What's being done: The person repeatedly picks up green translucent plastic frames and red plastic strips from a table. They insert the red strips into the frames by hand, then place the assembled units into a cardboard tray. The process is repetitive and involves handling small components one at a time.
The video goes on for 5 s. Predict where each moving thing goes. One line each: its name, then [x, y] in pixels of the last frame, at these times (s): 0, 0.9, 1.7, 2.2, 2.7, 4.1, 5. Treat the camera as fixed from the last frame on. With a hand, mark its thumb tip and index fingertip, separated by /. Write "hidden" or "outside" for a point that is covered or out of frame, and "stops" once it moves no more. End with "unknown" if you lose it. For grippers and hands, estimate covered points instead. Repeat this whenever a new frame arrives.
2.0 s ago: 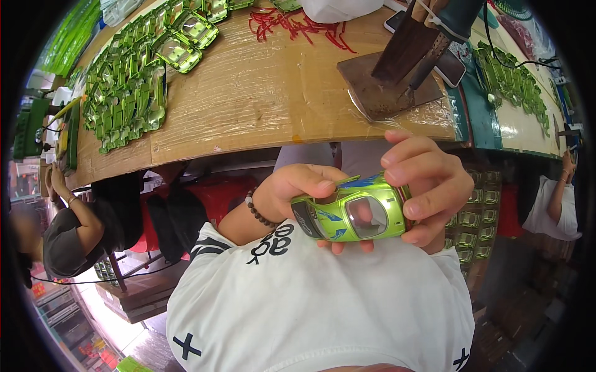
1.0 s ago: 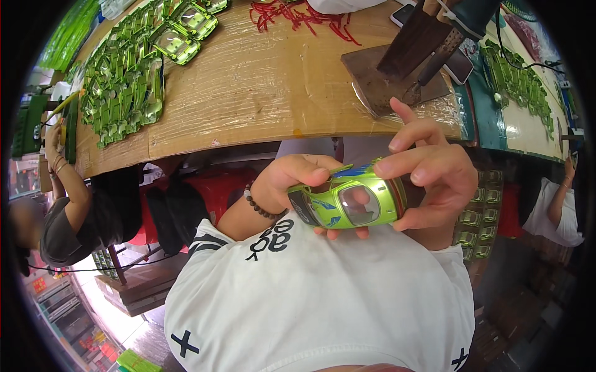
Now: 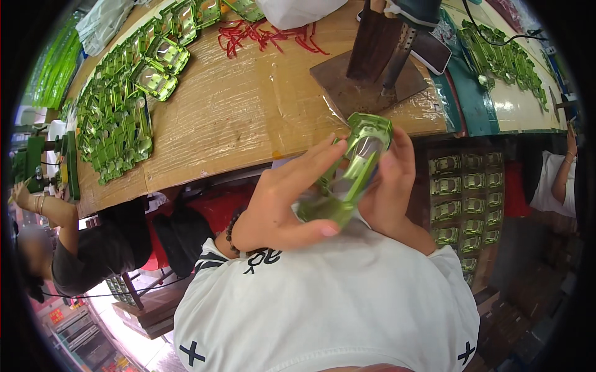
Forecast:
green toy car shell: [346, 172] [423, 140] [424, 139] [421, 143] [430, 139] [432, 134] [426, 205]
left hand: [341, 225]/[338, 145] [335, 142]/[345, 91] [344, 155]/[350, 103] [362, 155]/[359, 87] [374, 169]/[366, 84] [375, 173]/[372, 81] [259, 116]/[262, 72]
right hand: [380, 150]/[385, 122] [417, 107]/[369, 95] [409, 99]/[359, 97] [426, 102]/[392, 92] [433, 106]/[401, 94] [440, 101]/[398, 85] [442, 198]/[430, 175]

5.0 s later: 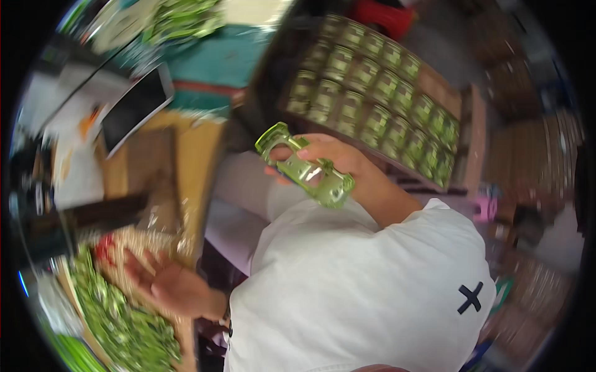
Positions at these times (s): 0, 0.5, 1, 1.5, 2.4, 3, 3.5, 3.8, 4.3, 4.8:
green toy car shell: [304, 167] [438, 91] hidden hidden hidden hidden hidden hidden hidden hidden
green toy car shell: hidden hidden hidden [134, 314] [133, 324] [135, 319] [123, 339] [135, 352] [172, 328] [161, 344]
red plastic strip: hidden hidden hidden hidden hidden [150, 279] [150, 269] [151, 276] [160, 311] [162, 309]
left hand: [150, 289]/[125, 264] [143, 302]/[117, 276] [144, 303]/[127, 311] [145, 300]/[134, 300] [153, 306]/[146, 303] [154, 307]/[148, 307] [142, 337]/[132, 325] [150, 347]/[137, 336] [197, 326]/[205, 317] [197, 321]/[202, 308]
right hand: [307, 146]/[280, 143] [441, 88]/[448, 90] [398, 83]/[399, 77] [141, 260]/[120, 249] [142, 227]/[133, 227] [156, 277]/[144, 285] [151, 268]/[138, 270] [155, 273]/[143, 278] [164, 300]/[144, 316] [175, 309]/[143, 305]

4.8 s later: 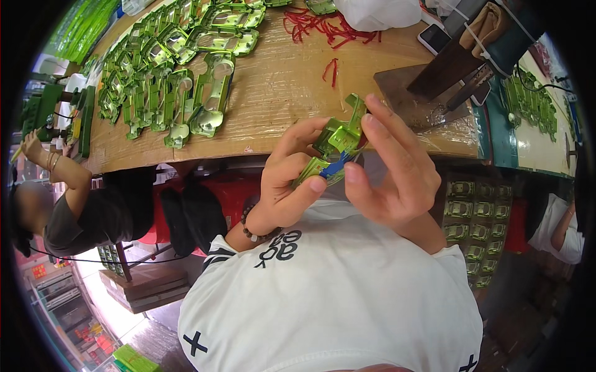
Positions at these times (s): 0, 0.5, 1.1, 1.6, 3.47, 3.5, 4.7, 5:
green toy car shell: [333, 147] [342, 143] [433, 163] [453, 163] [464, 168] [464, 168] hidden hidden
left hand: [322, 179]/[322, 177] [338, 184]/[335, 157] [389, 123]/[383, 83] [398, 139]/[396, 84] [419, 180]/[432, 102] [419, 180]/[433, 103] [303, 74]/[301, 60] [260, 82]/[238, 66]
right hand: [359, 154]/[374, 115] [327, 174]/[377, 119] [446, 139]/[422, 118] [462, 140]/[443, 114] [480, 143]/[451, 118] [480, 144]/[451, 119] [472, 309]/[469, 313] [487, 277]/[490, 277]

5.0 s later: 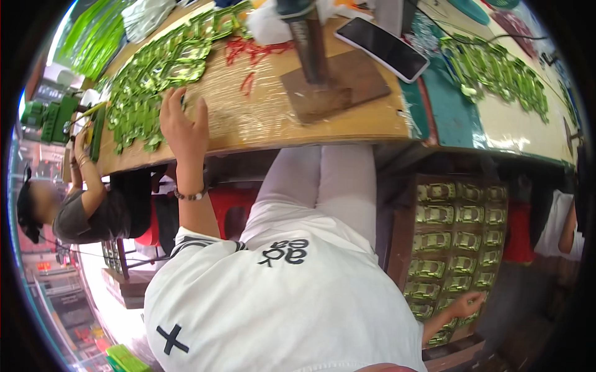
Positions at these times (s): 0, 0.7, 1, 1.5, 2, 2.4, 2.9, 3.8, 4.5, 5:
green toy car shell: hidden [177, 104] [164, 107] [154, 108] [207, 106] [209, 112] [207, 112] [197, 113] [195, 145] [201, 179]
red plastic strip: hidden [246, 80] [239, 122] [239, 127] [237, 133] [209, 117] [206, 111] [204, 113] [184, 139] [199, 168]
left hand: [197, 99]/[184, 89] [200, 114]/[193, 112] [192, 120]/[186, 120] [180, 116]/[178, 113] [226, 135]/[231, 123] [226, 142]/[234, 129] [226, 141]/[233, 129] [226, 141]/[233, 130] [192, 163]/[213, 164] [196, 171]/[226, 174]
right hand: [479, 292]/[484, 292] [263, 103]/[256, 92] [263, 133]/[258, 120] [272, 157]/[263, 144] [258, 138]/[250, 127] [240, 121]/[219, 106] [235, 118]/[213, 98] [218, 129]/[214, 102] [233, 184]/[206, 130] [251, 208]/[221, 170]

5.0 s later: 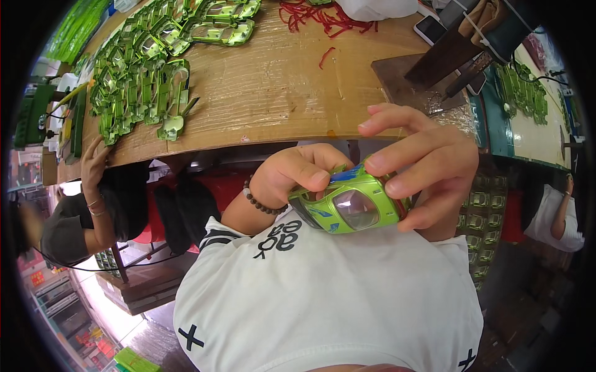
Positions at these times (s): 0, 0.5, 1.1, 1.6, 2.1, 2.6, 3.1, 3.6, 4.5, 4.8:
green toy car shell: [349, 200] [350, 186] [352, 176] [359, 176] [355, 162] [378, 138] [442, 147] [450, 144] [459, 147] [456, 150]
red plastic strip: [399, 200] [401, 178] [381, 139] [389, 138] [378, 129] hidden hidden hidden hidden hidden
left hand: [297, 178]/[351, 184] [328, 150]/[384, 171] [314, 140]/[372, 159] [321, 139]/[384, 153] [328, 146]/[373, 144] [380, 176]/[370, 158] [393, 122]/[387, 85] [392, 118]/[383, 63] [406, 147]/[398, 78] [406, 156]/[402, 78]
right hand: [406, 228]/[393, 192] [394, 204]/[394, 166] [382, 210]/[403, 167] [399, 189]/[411, 165] [380, 182]/[405, 139] [378, 166]/[415, 120] [451, 124]/[436, 106] [444, 107]/[426, 96] [447, 110]/[426, 96] [450, 110]/[433, 97]

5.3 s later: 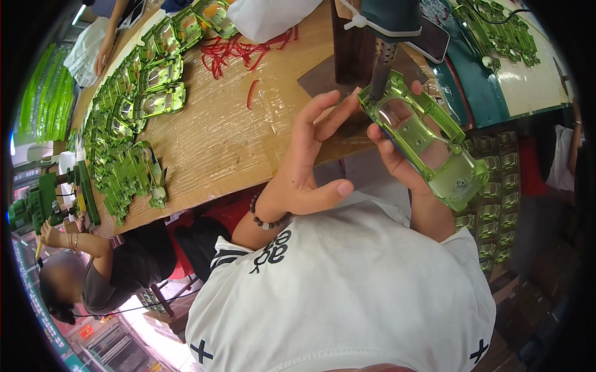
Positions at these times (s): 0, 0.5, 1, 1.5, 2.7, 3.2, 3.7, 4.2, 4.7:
green toy car shell: [422, 139] [428, 137] [431, 134] [427, 135] [505, 278] hidden hidden hidden hidden
red plastic strip: [250, 93] [250, 93] [250, 93] [250, 93] [250, 93] [250, 93] [250, 93] [246, 119] [240, 157]
right hand: [422, 88]/[389, 85] [426, 92]/[396, 91] [424, 88]/[397, 87] [427, 90]/[392, 82] [506, 278]/[506, 281] [502, 272]/[504, 275] [432, 196]/[429, 194] [267, 101]/[262, 93] [268, 142]/[241, 137]

